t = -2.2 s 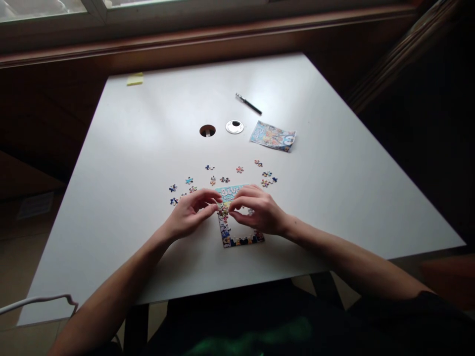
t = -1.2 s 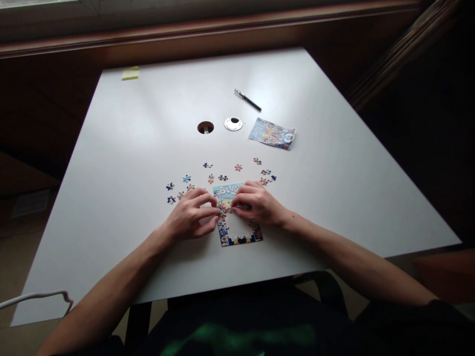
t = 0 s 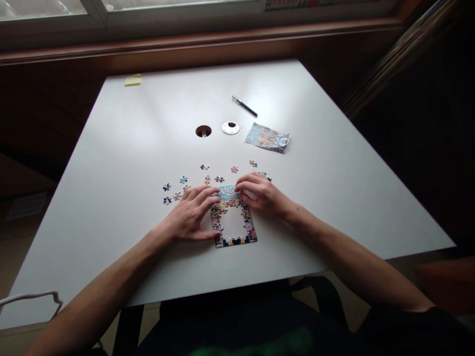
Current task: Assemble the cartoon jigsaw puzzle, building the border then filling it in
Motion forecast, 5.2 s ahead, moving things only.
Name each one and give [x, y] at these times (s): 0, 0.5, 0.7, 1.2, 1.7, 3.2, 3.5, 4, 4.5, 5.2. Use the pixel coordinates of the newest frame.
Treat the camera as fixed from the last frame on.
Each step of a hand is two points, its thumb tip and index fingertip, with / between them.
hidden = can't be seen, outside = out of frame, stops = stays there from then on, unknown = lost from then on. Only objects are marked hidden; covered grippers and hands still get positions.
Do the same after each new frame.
left hand: [218, 232]/[222, 204] [194, 198]/[190, 200] [174, 186]/[168, 192] [157, 174]/[161, 174] [161, 175]/[163, 174] [162, 181]/[156, 180] stops
right hand: [243, 193]/[235, 194] [261, 172]/[256, 171] [267, 165]/[266, 162] [265, 161]/[267, 161] [264, 160]/[268, 161] [263, 183]/[256, 178] [260, 184]/[255, 181] [260, 186]/[257, 182] [254, 183]/[255, 180] [253, 188]/[253, 180]

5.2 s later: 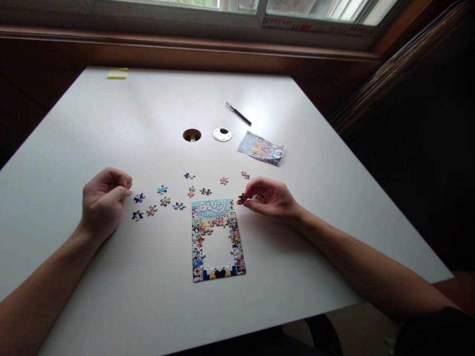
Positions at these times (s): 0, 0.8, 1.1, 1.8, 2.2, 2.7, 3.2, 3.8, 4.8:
red and orange puzzle piece: [242, 199] [240, 201] [239, 201] [239, 203] [220, 224] [217, 230] stops
right hand: [245, 205]/[245, 196] [244, 210]/[243, 200] [244, 210]/[243, 201] [245, 210]/[242, 203] [228, 226]/[224, 223] [222, 232]/[220, 227] [223, 231]/[220, 228] [221, 231]/[218, 231] [219, 235]/[218, 234]

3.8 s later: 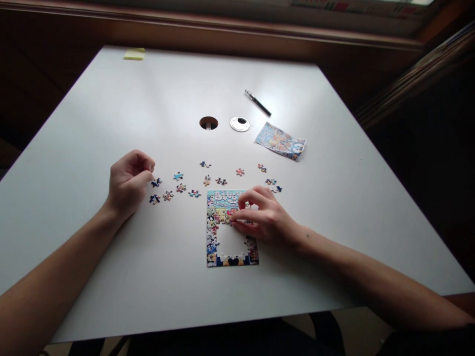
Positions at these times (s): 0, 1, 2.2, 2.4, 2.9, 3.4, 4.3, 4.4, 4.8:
dark multicolored puzzle piece: [271, 182] [271, 182] hidden hidden hidden [269, 176] [268, 176] [263, 179] [260, 187]
right hand: [236, 221]/[234, 220] [235, 225]/[233, 223] [270, 172]/[265, 171] [267, 175]/[266, 170] [271, 179]/[264, 176] [271, 178]/[261, 173] [271, 182]/[265, 170] stops

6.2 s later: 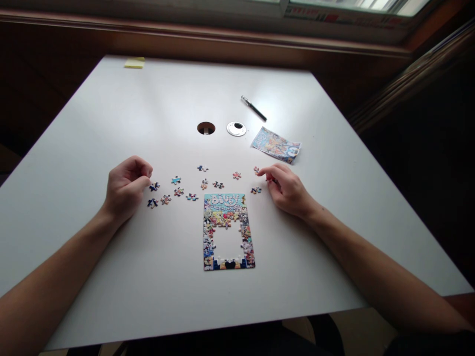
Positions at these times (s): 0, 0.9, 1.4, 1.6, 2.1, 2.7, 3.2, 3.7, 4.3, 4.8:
pink and brown puzzle piece: [257, 171] [257, 171] [257, 171] [257, 171] [257, 177] [259, 177] [261, 178] stops

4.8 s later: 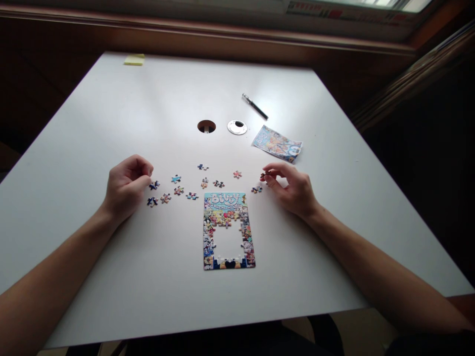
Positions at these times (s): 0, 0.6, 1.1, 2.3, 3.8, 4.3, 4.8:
right hand: [267, 177]/[264, 171] [267, 178]/[263, 174] [267, 178]/[264, 174] [268, 179]/[264, 176] [265, 178]/[261, 178] [266, 177]/[264, 176] [262, 187]/[262, 181]

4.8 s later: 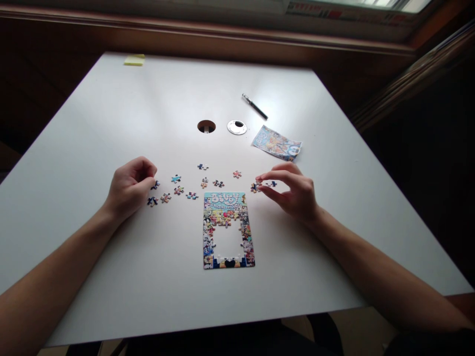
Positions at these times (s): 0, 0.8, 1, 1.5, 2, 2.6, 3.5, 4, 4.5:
left hand: [155, 181]/[152, 179] [153, 180]/[152, 177] [154, 179]/[152, 177] [150, 175]/[146, 174] [153, 177]/[152, 178] [157, 177]/[157, 178] [184, 170]/[183, 174] [149, 187]/[156, 186] [135, 164]/[134, 160]
right hand: [261, 186]/[261, 180] [263, 178]/[260, 180] [264, 181]/[260, 181] [266, 190]/[260, 186] [266, 183]/[261, 177] [264, 179]/[259, 177] [270, 177]/[264, 177] [273, 174]/[266, 171] [281, 181]/[275, 179]

